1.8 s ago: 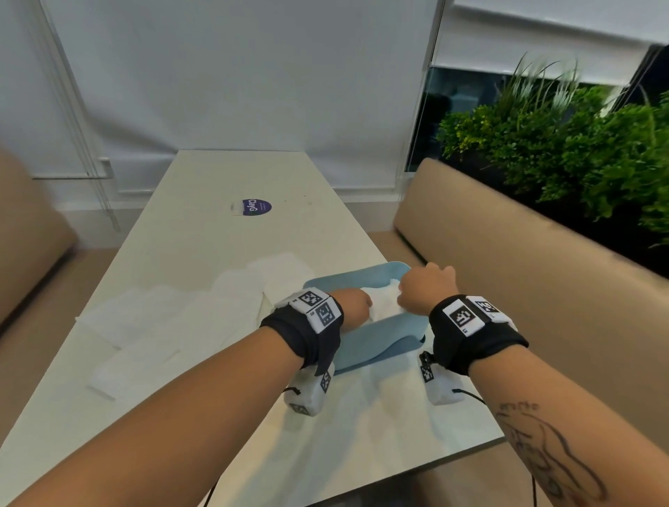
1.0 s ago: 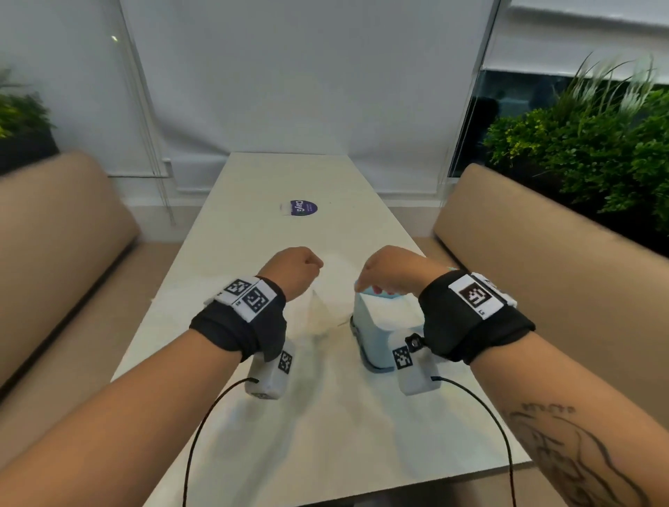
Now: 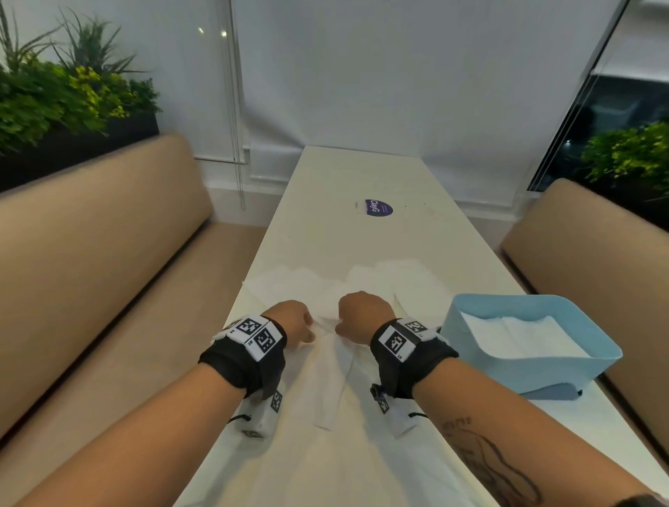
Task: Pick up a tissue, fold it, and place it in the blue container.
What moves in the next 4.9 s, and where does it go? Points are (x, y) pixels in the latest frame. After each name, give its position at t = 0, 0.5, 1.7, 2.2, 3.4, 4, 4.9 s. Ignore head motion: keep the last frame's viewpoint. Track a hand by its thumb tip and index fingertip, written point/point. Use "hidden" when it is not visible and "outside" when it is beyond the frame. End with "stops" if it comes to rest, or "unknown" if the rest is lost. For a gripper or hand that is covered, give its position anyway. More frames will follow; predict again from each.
white tissue: (326, 340) (336, 305) (350, 272) (353, 273) (352, 276) (360, 271) (359, 263)
left hand: (312, 332)/(308, 319) (316, 269)/(323, 301) (333, 271)/(342, 264) (337, 272)/(350, 267) (334, 284)/(343, 272) (350, 297)/(352, 292) (351, 296)/(349, 289)
right hand: (345, 322)/(350, 324) (336, 292)/(332, 292) (358, 271)/(357, 281) (363, 262)/(363, 272) (353, 273)/(376, 261) (358, 280)/(369, 282) (351, 299)/(355, 278)

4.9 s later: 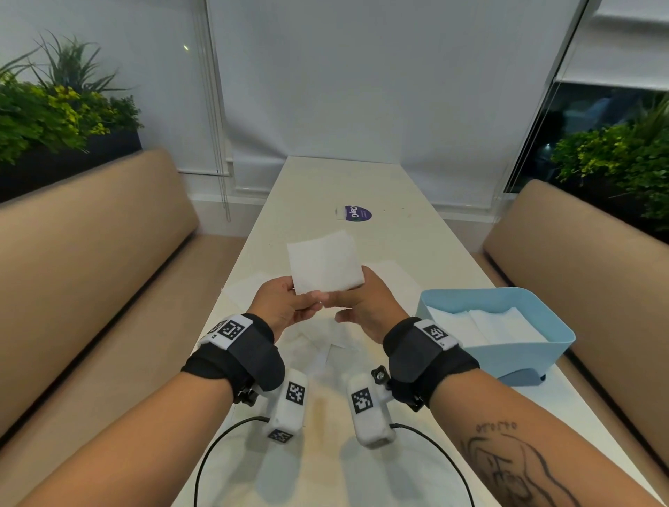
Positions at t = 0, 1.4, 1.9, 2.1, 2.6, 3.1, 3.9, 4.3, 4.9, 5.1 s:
white tissue: (325, 263) (388, 254) (480, 324) (476, 330) (475, 327) (470, 324) stops
white tissue: hidden hidden hidden hidden hidden hidden (300, 332) (300, 332) (309, 327) (314, 323)
left hand: (321, 295)/(319, 289) (359, 258)/(348, 240) (453, 305)/(453, 298) (445, 320)/(451, 323) (435, 326)/(430, 322) (439, 302)/(431, 303) (281, 331)/(275, 325) (293, 330)/(287, 323) (295, 309)/(297, 305) (296, 311)/(298, 305)
right hand: (320, 298)/(326, 278) (409, 255)/(416, 259) (485, 315)/(486, 319) (482, 330)/(485, 329) (488, 331)/(484, 329) (465, 320)/(479, 318) (307, 339)/(320, 318) (309, 328)/(314, 323) (323, 313)/(326, 319) (332, 316)/(333, 326)

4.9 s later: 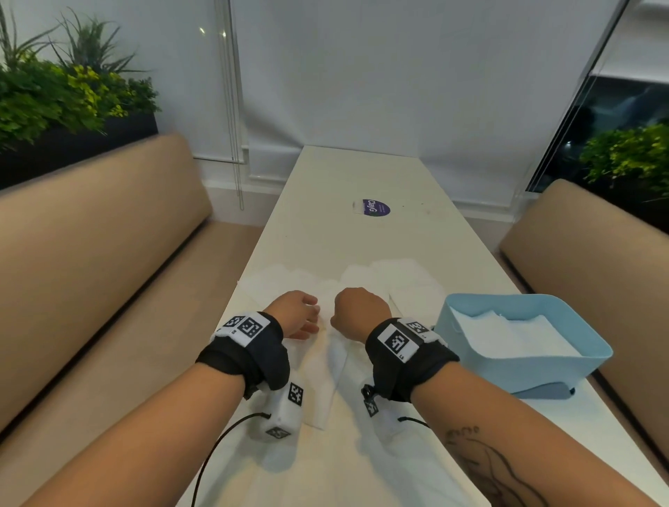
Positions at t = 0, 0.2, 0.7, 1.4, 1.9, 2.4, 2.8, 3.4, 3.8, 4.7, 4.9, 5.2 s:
white tissue: (329, 326) (334, 322) (338, 314) (333, 291) (349, 284) (348, 290) (349, 293) (351, 306) (352, 306) (415, 279) (480, 278) (540, 293)
left hand: (315, 306)/(316, 302) (315, 308)/(316, 302) (327, 296)/(328, 288) (307, 295)/(326, 263) (332, 305)/(333, 297) (336, 289)/(341, 289) (326, 290)/(333, 281) (317, 286)/(328, 281) (315, 280)/(332, 278) (397, 260)/(388, 243) (455, 271)/(441, 248) (509, 284)/(510, 272)
right hand: (343, 312)/(347, 319) (351, 315)/(353, 326) (349, 313)/(350, 314) (346, 268)/(362, 257) (366, 264)/(362, 251) (352, 282)/(352, 267) (361, 298)/(355, 283) (374, 284)/(361, 278) (358, 274)/(360, 276) (426, 265)/(431, 272) (484, 264)/(500, 264) (553, 288)/(564, 284)

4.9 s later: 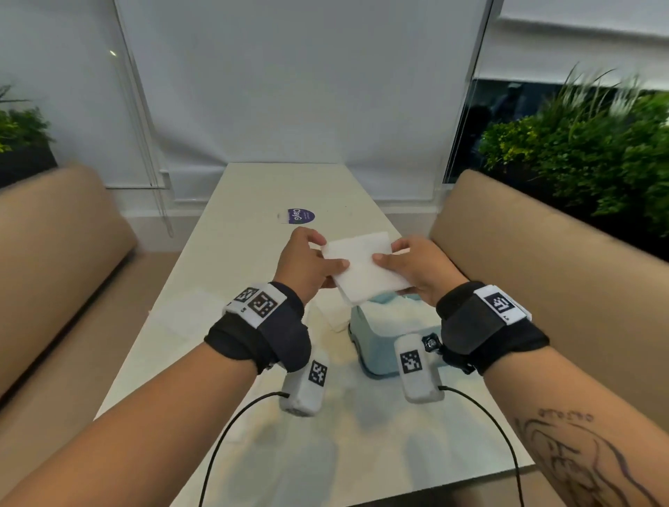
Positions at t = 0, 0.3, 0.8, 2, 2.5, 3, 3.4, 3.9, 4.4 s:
white tissue: (365, 267) (421, 271) (435, 303) stops
white tissue: hidden hidden hidden (223, 330) (223, 330) (184, 339) (162, 305) (201, 297) (221, 308)
left hand: (345, 264)/(328, 244) (397, 268)/(397, 256) (414, 309)/(422, 304) (237, 316)/(240, 312) (210, 339)/(213, 331) (200, 331)/(202, 347) (195, 287)/(204, 311) (209, 305)/(226, 300) (219, 300)/(238, 304)
right hand: (373, 253)/(387, 251) (435, 265)/(441, 260) (455, 289)/(451, 293) (275, 319)/(285, 316) (244, 340)/(245, 314) (226, 320)/(224, 327) (208, 291)/(207, 295) (244, 286)/(247, 291) (267, 277)/(276, 281)

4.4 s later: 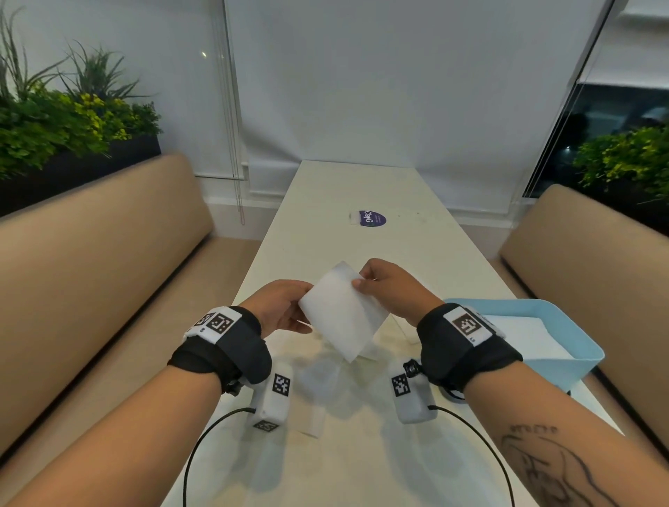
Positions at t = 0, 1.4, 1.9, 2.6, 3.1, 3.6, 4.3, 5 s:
white tissue: (343, 310) (374, 274) (498, 290) (492, 341) (501, 342) (489, 340) (510, 335) (510, 335)
left hand: (308, 296)/(327, 302) (348, 263)/(329, 247) (453, 288)/(457, 285) (457, 336)/(453, 331) (470, 323)/(463, 313) (470, 321)/(463, 327) (304, 322)/(291, 321) (305, 333)/(302, 322)
right hand: (355, 280)/(366, 285) (392, 273)/(410, 257) (497, 290)/(488, 276) (494, 354)/(488, 340) (516, 336)/(503, 328) (513, 353)/(501, 344) (352, 331)/(356, 326) (330, 330)/(337, 319)

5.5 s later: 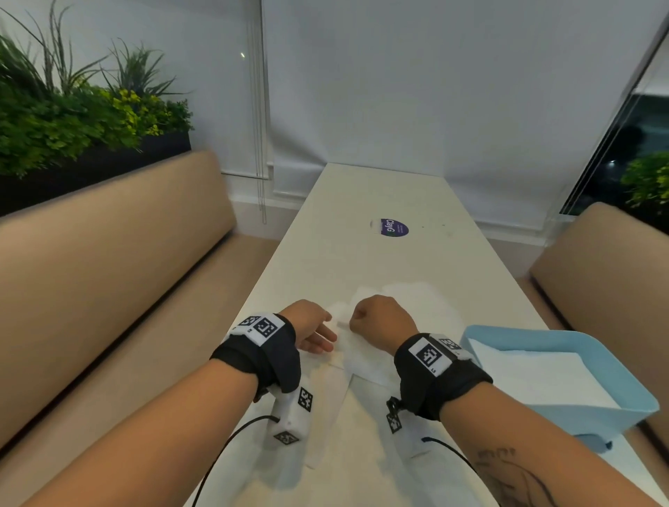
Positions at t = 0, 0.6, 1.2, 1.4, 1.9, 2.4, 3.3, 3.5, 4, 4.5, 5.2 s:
white tissue: (346, 332) (338, 327) (348, 322) (361, 308) (338, 312) (337, 320) (332, 328) (339, 330) (339, 337) (366, 326) (605, 348)
left hand: (325, 313)/(328, 320) (312, 307)/(330, 277) (333, 312)/(344, 288) (347, 326)/(344, 304) (321, 304)/(334, 301) (321, 301)/(336, 302) (316, 315)/(327, 311) (322, 316)/(335, 309) (339, 295)/(346, 294) (359, 271)/(363, 275) (541, 321)/(543, 316)
right hand: (356, 317)/(354, 326) (364, 302)/(373, 319) (360, 291)/(357, 292) (375, 293)/(373, 280) (372, 308)/(347, 296) (358, 308)/(342, 299) (391, 285)/(376, 277) (365, 286)/(362, 309) (352, 298)/(356, 312) (382, 305)/(389, 314) (598, 333)/(620, 330)

